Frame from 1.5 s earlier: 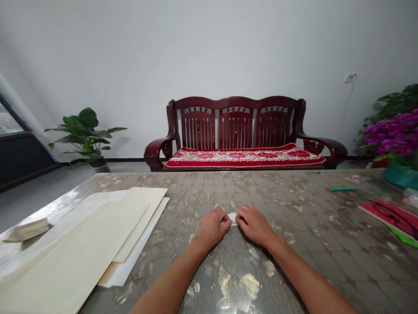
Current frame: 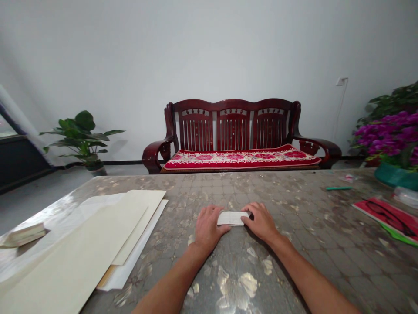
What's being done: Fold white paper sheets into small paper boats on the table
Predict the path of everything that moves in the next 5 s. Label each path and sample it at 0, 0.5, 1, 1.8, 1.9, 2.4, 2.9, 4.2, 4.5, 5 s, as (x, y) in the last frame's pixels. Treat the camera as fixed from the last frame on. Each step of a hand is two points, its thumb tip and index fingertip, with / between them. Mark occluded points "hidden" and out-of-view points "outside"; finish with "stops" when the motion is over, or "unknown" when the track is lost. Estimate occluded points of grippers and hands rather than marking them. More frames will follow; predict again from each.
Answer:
small white paper boat: (233, 218) (232, 213) (231, 213) (231, 212) (231, 212) (263, 190) (268, 191) stops
white lined paper sheet: (93, 206) (93, 206) (93, 206) (93, 206) (93, 206) (93, 206) (93, 206) (93, 206) (93, 206) (101, 191)
left hand: (227, 227)/(224, 209) (221, 217)/(221, 219) (224, 219)/(227, 219) (222, 219)/(227, 217) (222, 218)/(226, 216) (215, 215)/(222, 209) (216, 215)/(223, 212) (63, 234)/(60, 230) (51, 235)/(44, 239) (58, 195)/(61, 197)
right hand: (245, 217)/(243, 214) (246, 220)/(243, 218) (247, 221)/(243, 221) (247, 222)/(241, 216) (248, 222)/(243, 219) (272, 201)/(270, 200) (274, 202)/(274, 194) (244, 219)/(241, 214) stops

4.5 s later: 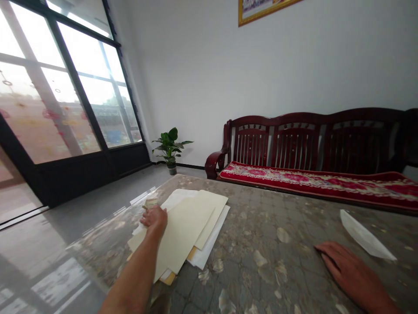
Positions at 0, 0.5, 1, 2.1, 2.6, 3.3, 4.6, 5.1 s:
white lined paper sheet: (174, 199) (186, 185) (256, 241) (288, 263) (285, 256) (285, 247) (289, 249) (289, 248)
left hand: (163, 207)/(159, 209) (175, 183)/(174, 184) (239, 205)/(240, 208) (281, 274)/(288, 260) (267, 263)/(270, 254) (260, 243)/(257, 246) (281, 251)/(277, 244) (290, 259)/(290, 240)
right hand: (322, 257)/(316, 250) (322, 256)/(315, 250) (329, 257)/(320, 231) (333, 288)/(315, 268) (342, 280)/(328, 269) (340, 266)/(345, 277) (345, 267)/(350, 280) (327, 277)/(312, 254)

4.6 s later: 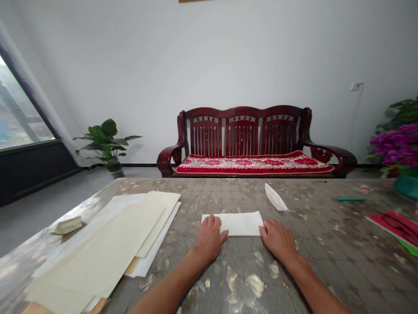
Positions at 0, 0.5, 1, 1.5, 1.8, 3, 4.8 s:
white lined paper sheet: (233, 224) (232, 224) (233, 225) (232, 225) (231, 224) (236, 240) (233, 222)
left hand: (223, 230)/(221, 225) (230, 233)/(230, 219) (224, 234)/(226, 219) (208, 228)/(209, 215) (208, 226)/(209, 212) (211, 233)/(215, 234) (217, 232)/(216, 233)
right hand: (263, 226)/(266, 234) (251, 238)/(243, 224) (226, 230)/(228, 217) (255, 228)/(254, 215) (255, 226)/(254, 215) (264, 227)/(252, 219) (250, 231)/(250, 235)

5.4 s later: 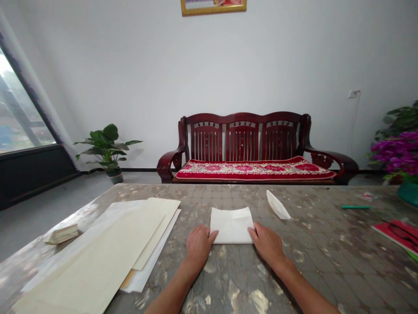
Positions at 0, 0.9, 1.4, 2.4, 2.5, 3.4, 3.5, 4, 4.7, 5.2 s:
left hand: (214, 231)/(209, 239) (214, 233)/(210, 237) (211, 233)/(210, 214) (236, 239)/(231, 219) (236, 240)/(231, 219) (229, 234)/(227, 219) (226, 234)/(224, 220) (220, 233)/(223, 219) (226, 240)/(228, 234) (225, 240)/(226, 242)
right hand: (251, 228)/(254, 234) (252, 229)/(255, 235) (251, 230)/(253, 220) (256, 233)/(252, 227) (255, 231)/(253, 225) (235, 228)/(238, 215) (239, 228)/(243, 215) (245, 240)/(241, 227) (250, 243)/(239, 235) (243, 241)/(243, 246)

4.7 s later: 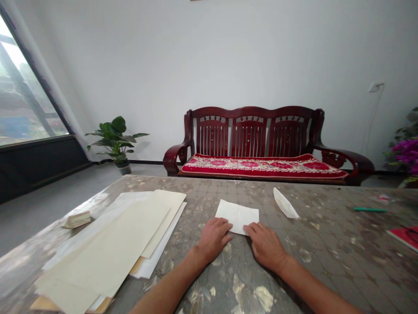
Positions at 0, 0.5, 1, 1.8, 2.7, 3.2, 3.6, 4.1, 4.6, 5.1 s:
left hand: (231, 235)/(233, 229) (230, 235)/(231, 237) (227, 235)/(229, 237) (229, 232)/(228, 236) (228, 231)/(226, 236) (227, 232)/(226, 235) (228, 232)/(228, 231) (229, 234)/(235, 233) (243, 251)/(239, 237) (234, 248)/(238, 241)
right hand: (255, 239)/(244, 231) (248, 237)/(248, 242) (243, 233)/(243, 240) (242, 231)/(242, 231) (241, 223)/(243, 226) (241, 223)/(244, 225) (242, 222)/(245, 220) (251, 221)/(253, 217) (248, 223)/(247, 218) (246, 226)/(239, 227)

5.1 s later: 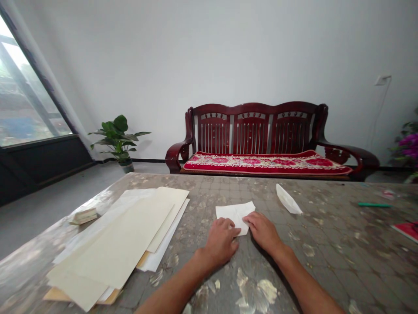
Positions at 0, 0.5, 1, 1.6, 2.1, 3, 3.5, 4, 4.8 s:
left hand: (237, 243)/(242, 236) (228, 231)/(239, 227) (223, 226)/(226, 227) (236, 237)/(239, 232) (235, 222)/(236, 226) (233, 219)/(232, 218) (233, 218)/(230, 216) (233, 218)/(230, 216) (227, 215)/(225, 217)
right hand: (249, 221)/(242, 223) (248, 226)/(242, 220) (251, 226)/(244, 221) (254, 231)/(244, 222) (253, 231)/(245, 227) (250, 226)/(243, 222) (251, 227)/(243, 225) (246, 223)/(243, 224) (249, 224)/(244, 222)

